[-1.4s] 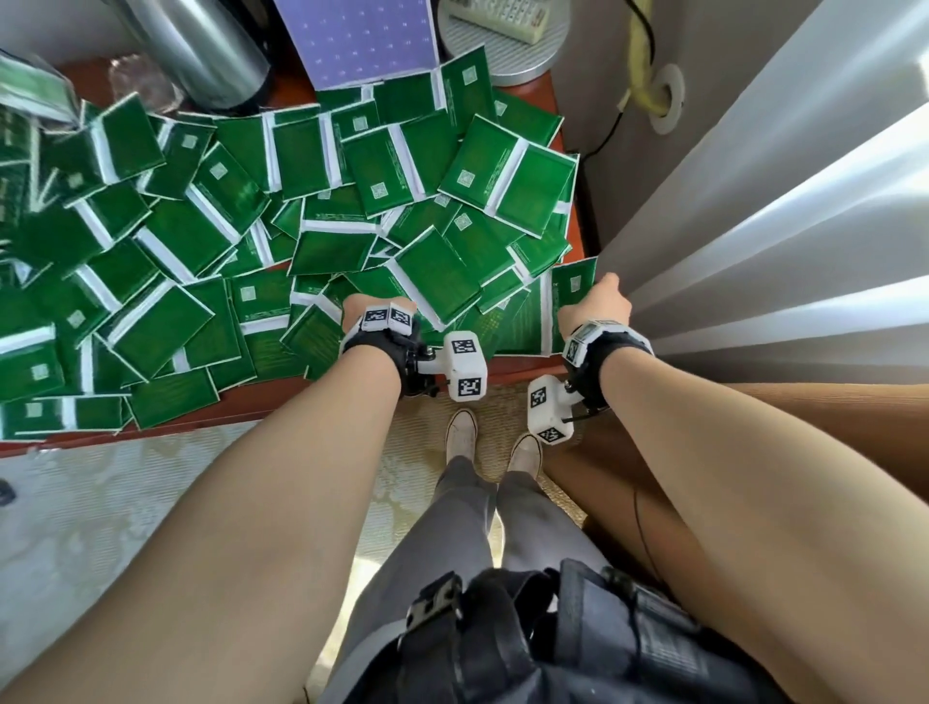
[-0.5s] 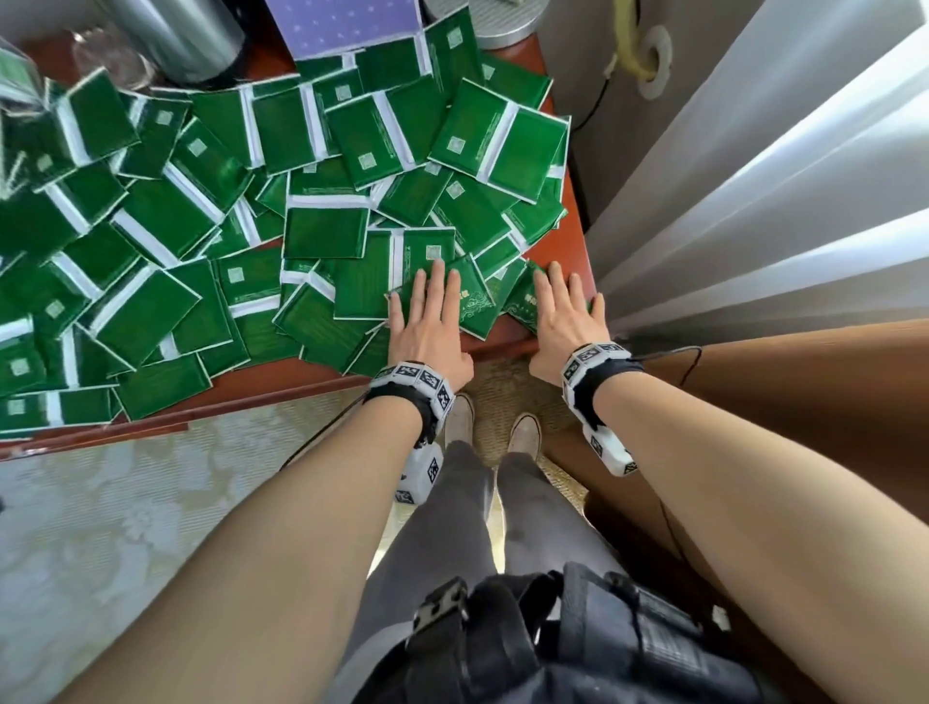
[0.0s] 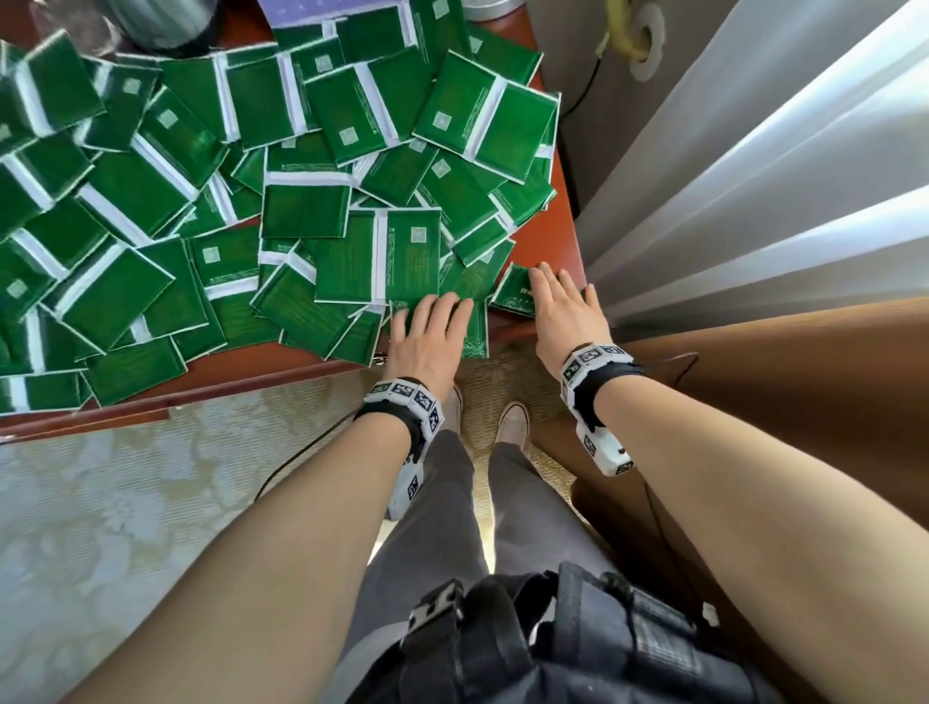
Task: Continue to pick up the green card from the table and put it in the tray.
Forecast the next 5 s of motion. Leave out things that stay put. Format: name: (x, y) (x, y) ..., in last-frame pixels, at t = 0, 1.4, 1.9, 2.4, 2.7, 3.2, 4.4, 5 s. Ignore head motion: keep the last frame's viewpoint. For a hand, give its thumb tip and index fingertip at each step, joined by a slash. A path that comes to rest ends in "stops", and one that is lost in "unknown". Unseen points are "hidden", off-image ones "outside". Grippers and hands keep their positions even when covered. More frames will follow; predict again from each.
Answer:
green card with white stripe: (453, 328) outside outside outside outside outside stops
green card with white stripe: (523, 293) outside outside outside outside outside outside outside
left hand: (432, 350)/(462, 299) outside outside outside outside outside outside outside
right hand: (560, 324)/(538, 265) outside outside outside outside outside outside outside

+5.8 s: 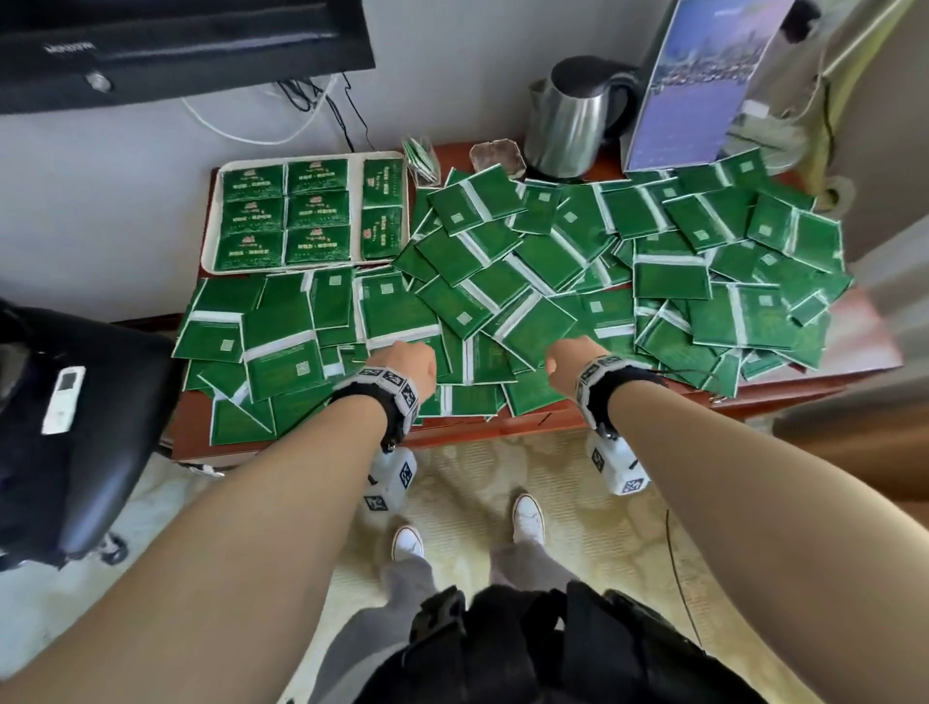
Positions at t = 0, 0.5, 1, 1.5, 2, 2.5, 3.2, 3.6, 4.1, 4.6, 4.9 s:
green card with white stripe: (476, 298) (476, 298) (475, 302) (470, 315) (461, 339) (468, 343) (473, 341) (428, 239) (276, 203) (242, 213) (251, 208)
green card with white stripe: (530, 328) (530, 328) (524, 330) (552, 322) (564, 310) (549, 304) (552, 301) (482, 215) (332, 184) (296, 205) (302, 200)
left hand: (419, 371)/(428, 380) (466, 315)/(446, 328) (476, 312)/(446, 328) (455, 331)/(454, 334) (455, 346)/(428, 339) (476, 386)/(454, 331) (453, 369)/(462, 324) (388, 265)/(414, 218) (230, 234)/(267, 187) (202, 235)/(237, 199) (218, 233)/(255, 191)
right hand: (563, 368)/(558, 371) (544, 327)/(557, 306) (529, 329)/(565, 312) (571, 322)/(588, 305) (599, 305)/(607, 305) (515, 341)/(550, 307) (556, 328)/(557, 290) (529, 238)/(488, 197) (381, 194)/(334, 167) (332, 209)/(302, 186) (332, 207)/(302, 183)

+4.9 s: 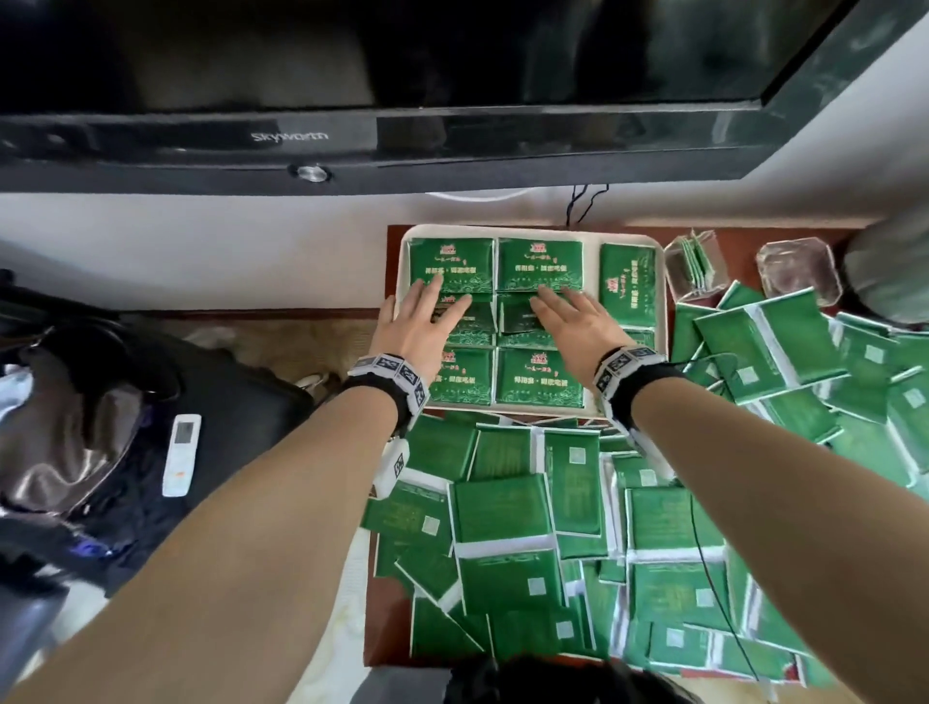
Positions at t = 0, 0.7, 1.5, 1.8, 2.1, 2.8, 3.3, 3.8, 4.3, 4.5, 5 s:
left hand: (413, 347)/(466, 292) (448, 348)/(475, 295) (638, 471)/(631, 469) (825, 559)/(804, 542) outside outside outside outside outside outside outside
right hand: (578, 338)/(534, 290) (543, 355)/(527, 299) (735, 498)/(737, 512) (912, 566)/(910, 577) outside outside outside outside outside outside outside

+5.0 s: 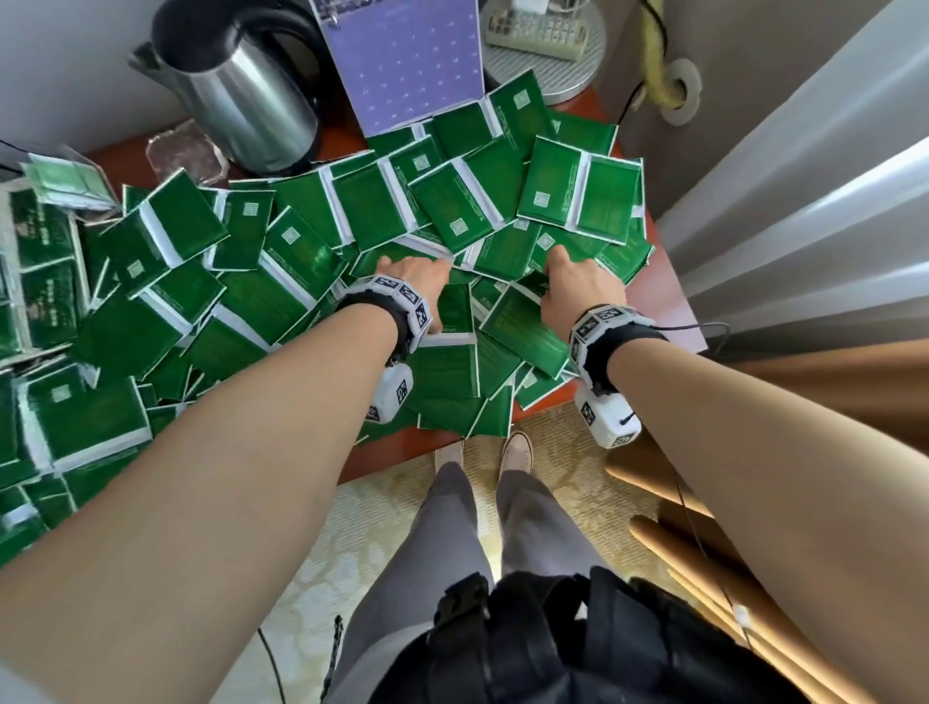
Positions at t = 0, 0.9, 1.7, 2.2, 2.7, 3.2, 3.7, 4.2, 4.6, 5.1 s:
green card with white stripe: (443, 341) (436, 344) (9, 243) outside outside outside outside outside stops
green card with white stripe: (531, 322) (517, 314) (109, 219) outside outside outside outside outside stops
left hand: (433, 326)/(435, 281) (419, 370)/(443, 321) outside outside outside outside outside outside outside (88, 455)/(108, 456)
right hand: (565, 288)/(560, 267) (534, 336)/(521, 285) (184, 203)/(106, 167) outside outside outside outside outside (95, 442)/(122, 446) (239, 402)/(258, 407)

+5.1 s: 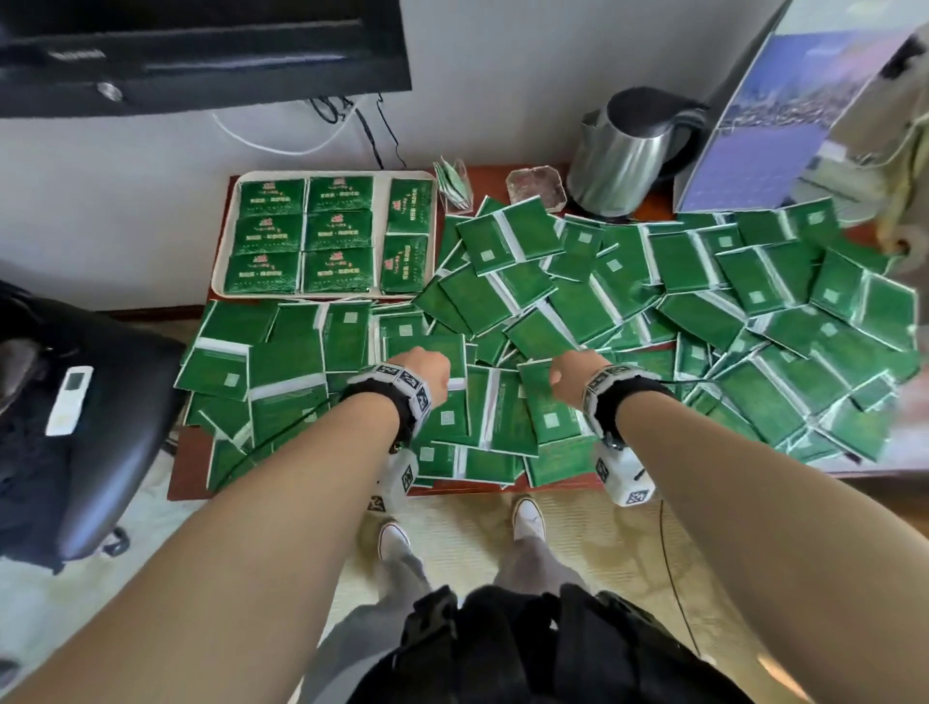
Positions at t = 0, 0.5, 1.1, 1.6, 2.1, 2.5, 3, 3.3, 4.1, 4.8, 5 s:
green card with white stripe: (436, 377) (436, 377) (427, 384) (431, 379) (441, 403) (448, 411) (446, 357) (415, 301) (400, 237) (406, 247) (408, 244)
green card with white stripe: (563, 396) (563, 396) (569, 393) (580, 391) (570, 376) (571, 373) (547, 333) (496, 275) (398, 191) (405, 202) (404, 198)
left hand: (432, 383)/(432, 390) (423, 376)/(419, 340) (423, 384)/(406, 336) (423, 368)/(409, 344) (431, 450)/(439, 379) (422, 436)/(440, 392) (411, 391)/(425, 342) (397, 332)/(387, 286) (394, 270)/(366, 233) (424, 256)/(383, 242) (427, 256)/(385, 238)
right hand: (561, 379)/(566, 389) (595, 386)/(605, 355) (581, 391)/(628, 361) (602, 380)/(624, 355) (552, 426)/(579, 363) (580, 405)/(581, 359) (583, 345)/(566, 328) (529, 274)/(494, 259) (429, 182)/(382, 176) (431, 221)/(393, 190) (433, 220)/(393, 185)

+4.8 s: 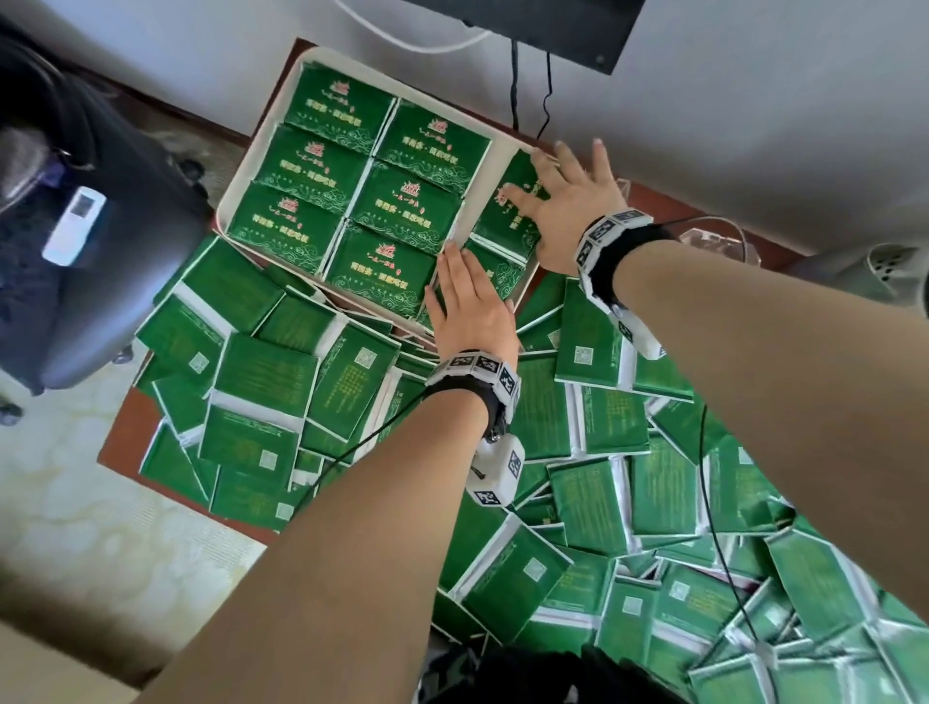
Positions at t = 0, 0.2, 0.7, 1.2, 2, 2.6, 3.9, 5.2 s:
green card with white stripe: (486, 279) (489, 279) (475, 297) (475, 297) (475, 297) (475, 297) hidden hidden
left hand: (503, 302)/(459, 256) (507, 307)/(463, 255) (478, 420)/(485, 405) (516, 567)/(510, 550) outside outside outside (922, 631)/outside
right hand: (538, 253)/(508, 181) (541, 258)/(511, 179) (642, 397)/(627, 394) (682, 638)/(684, 653) outside outside outside outside

